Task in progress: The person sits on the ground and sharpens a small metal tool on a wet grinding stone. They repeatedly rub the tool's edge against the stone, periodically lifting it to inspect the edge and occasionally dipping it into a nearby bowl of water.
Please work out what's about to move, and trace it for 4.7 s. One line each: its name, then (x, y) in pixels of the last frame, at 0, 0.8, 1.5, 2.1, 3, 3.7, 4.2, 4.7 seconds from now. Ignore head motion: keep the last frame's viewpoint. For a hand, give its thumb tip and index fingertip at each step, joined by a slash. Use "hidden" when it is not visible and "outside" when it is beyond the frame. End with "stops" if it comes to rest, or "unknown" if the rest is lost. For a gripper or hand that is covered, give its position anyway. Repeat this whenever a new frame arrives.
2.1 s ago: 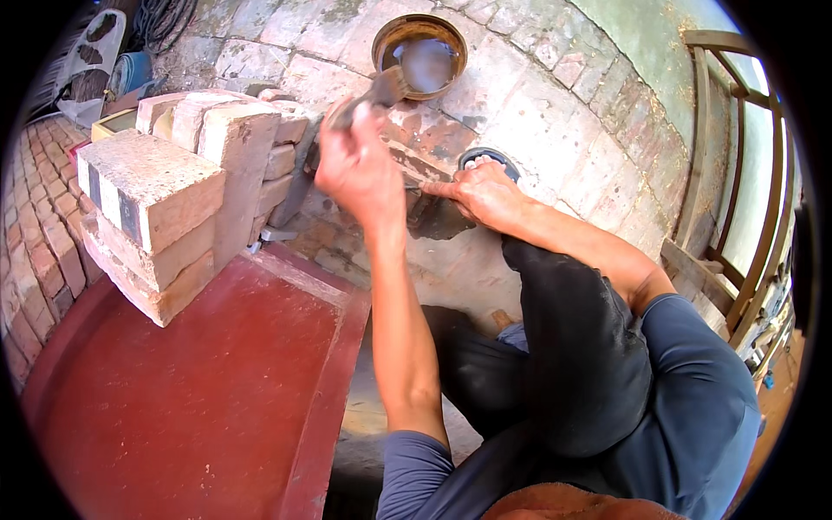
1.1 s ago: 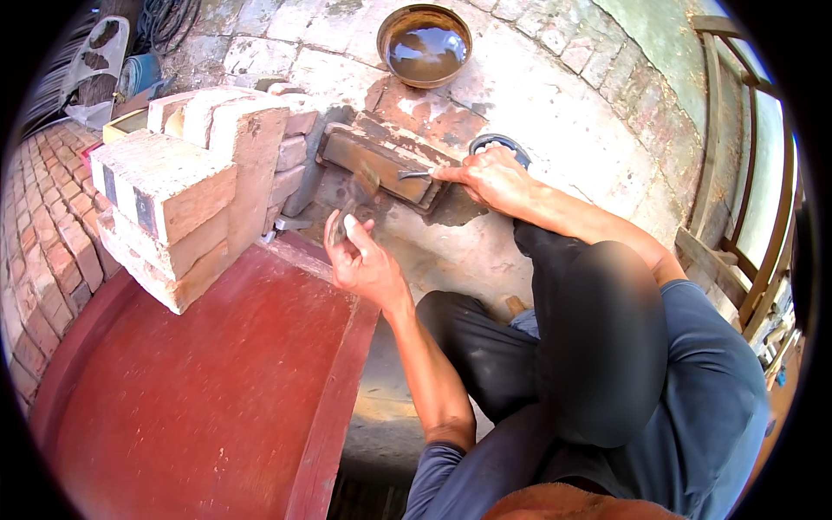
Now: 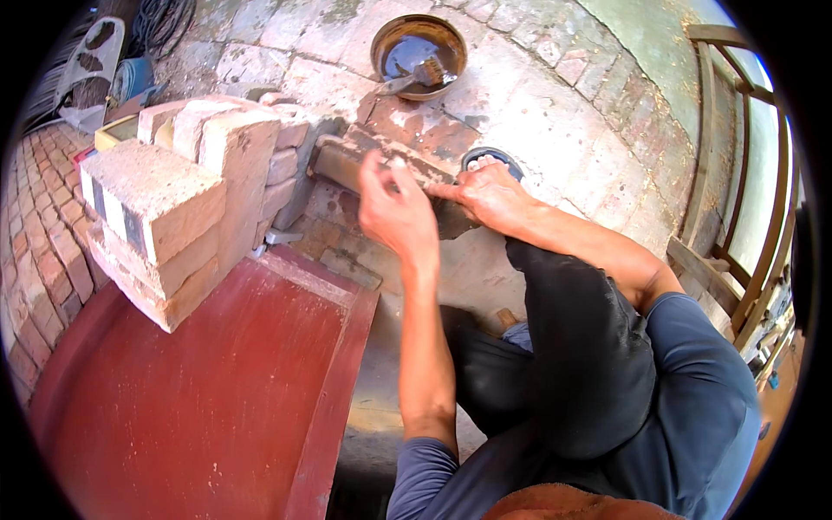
small metal chisel with wooden handle: (432, 190) (442, 186) (444, 192) (437, 187) (449, 196) (445, 194) (427, 182) (453, 195)
left hand: (398, 163)/(373, 153) (482, 219)/(422, 184) (476, 227)/(428, 193) (470, 222)/(415, 187) (485, 236)/(433, 199) (481, 233)/(424, 196) (471, 219)/(414, 187) (488, 234)/(430, 197)
right hand: (464, 203)/(431, 188) (479, 196)/(444, 180) (480, 200)/(446, 187) (476, 197)/(445, 183) (485, 202)/(450, 191) (479, 201)/(446, 189) (470, 198)/(437, 183) (487, 201)/(450, 188)

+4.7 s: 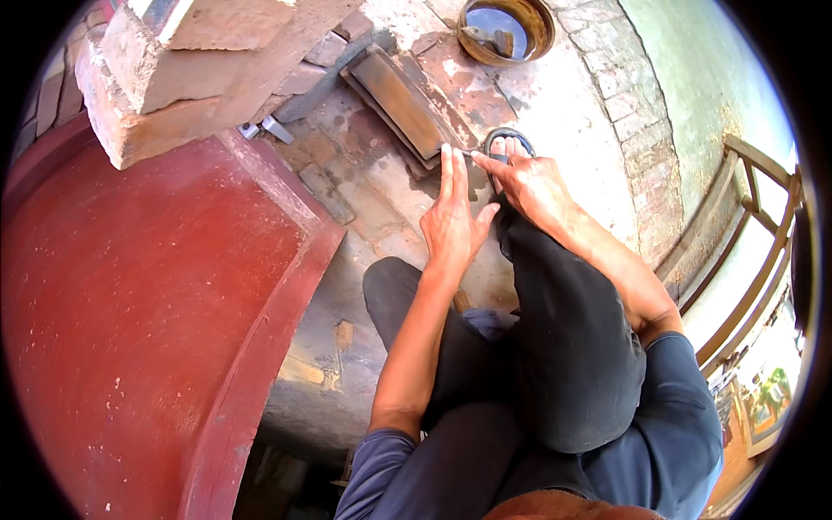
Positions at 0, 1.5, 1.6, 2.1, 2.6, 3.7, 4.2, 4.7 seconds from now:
small metal chisel with wooden handle: (473, 155) (449, 130) (467, 147) (460, 136) (470, 151) (427, 104) (442, 114) (423, 101)
left hand: (488, 206)/(449, 147) (477, 183)/(434, 126) (485, 200)/(443, 141) (483, 188)/(436, 129) (488, 207)/(446, 148) (459, 153)/(409, 101) (470, 166)/(421, 107) (456, 149)/(406, 96)
right hand: (503, 174)/(476, 146) (487, 163)/(462, 134) (499, 172)/(473, 144) (494, 167)/(465, 138) (503, 175)/(474, 148) (465, 134)/(438, 106) (470, 134)/(443, 103) (460, 131)/(434, 104)

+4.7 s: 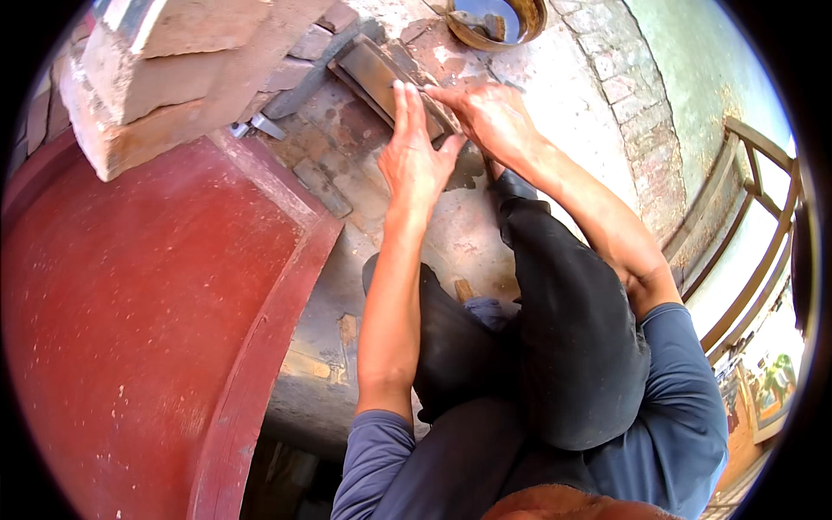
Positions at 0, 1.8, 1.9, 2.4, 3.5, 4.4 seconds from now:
small metal chisel with wooden handle: (425, 90) (451, 108) (451, 108) (423, 87) (576, 123) (476, 442)
left hand: (460, 139)/(408, 86) (468, 152)/(417, 96) (473, 155)/(421, 98) (463, 138)/(408, 86) (450, 263)/(443, 242) (466, 456)/(472, 430)
right hand: (464, 121)/(437, 93) (472, 125)/(446, 102) (476, 127)/(451, 104) (462, 113)/(434, 85) (582, 135)/(571, 134) (488, 444)/(476, 437)

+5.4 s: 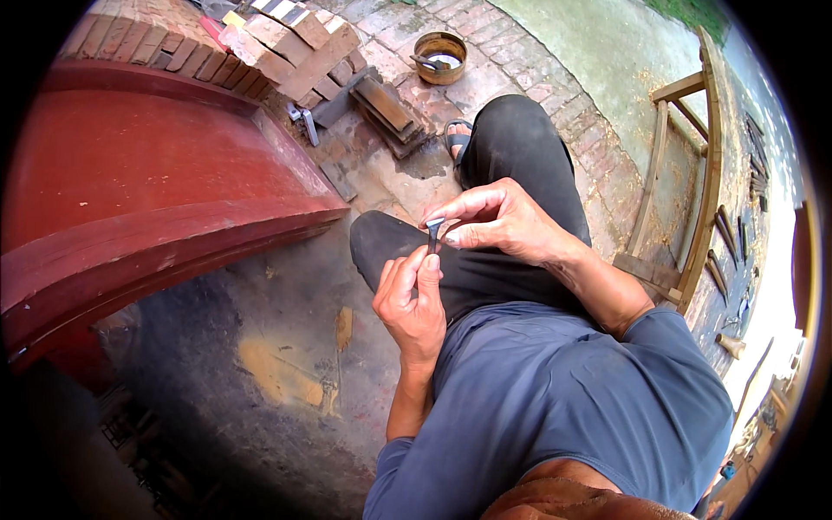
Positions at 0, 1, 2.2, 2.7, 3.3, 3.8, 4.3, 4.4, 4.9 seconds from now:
right hand: (450, 238)/(426, 217) (456, 247)/(440, 232) (450, 246)/(431, 235) (453, 249)/(437, 239) (457, 239)/(441, 226) (453, 239)/(437, 227) (459, 236)/(443, 223) (460, 234)/(445, 222) (449, 223)/(437, 219)

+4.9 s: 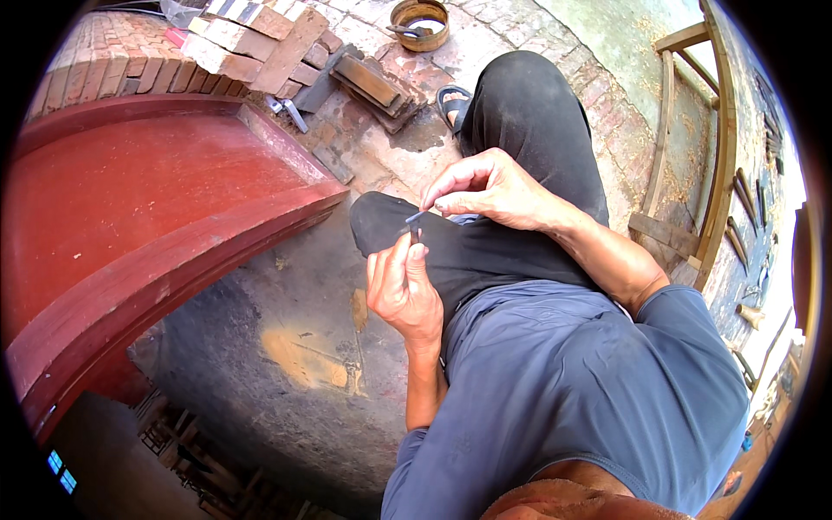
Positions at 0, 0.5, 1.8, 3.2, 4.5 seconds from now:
small metal chisel with wooden handle: (415, 235) (419, 226) (400, 72) (392, 81) (395, 85)
left hand: (416, 241)/(409, 231) (419, 230)/(408, 220) (414, 134)/(405, 123) (411, 104)/(383, 82) (413, 105)/(383, 84)
right hand: (440, 209)/(427, 205) (437, 209)/(425, 208) (412, 75)/(406, 73) (418, 90)/(398, 78) (418, 92)/(399, 82)

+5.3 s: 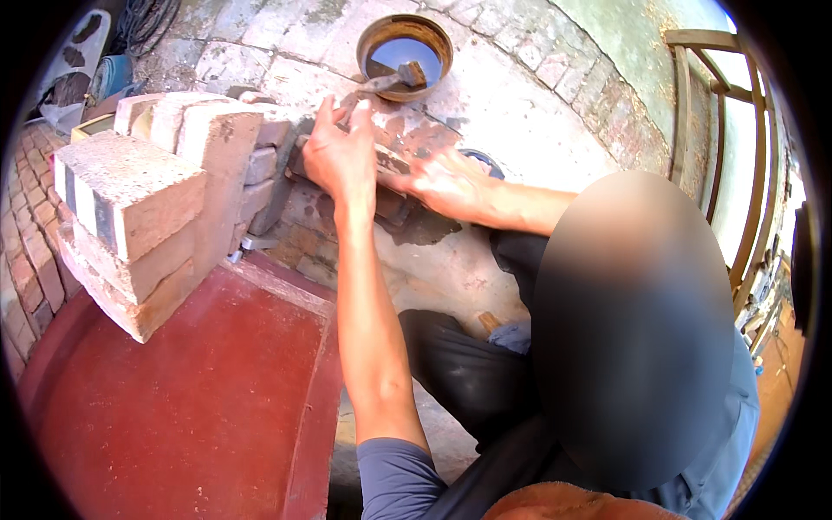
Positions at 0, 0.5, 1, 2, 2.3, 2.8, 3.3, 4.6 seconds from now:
flat paintbrush: (390, 81) (362, 86) (332, 223) (375, 75) (393, 81) stops
left hand: (368, 105)/(331, 97) (342, 114)/(328, 108) (315, 274)/(302, 269) (349, 96)/(337, 95) (369, 106)/(345, 103) (431, 208)/(385, 180) (423, 201)/(382, 174) (430, 200)/(374, 170)
right hand: (421, 188)/(389, 179) (425, 192)/(390, 179) (421, 187)/(386, 177) (421, 193)/(379, 180) (418, 191)/(392, 178) (435, 195)/(399, 176) (437, 188)/(398, 168) (430, 181)/(388, 162)

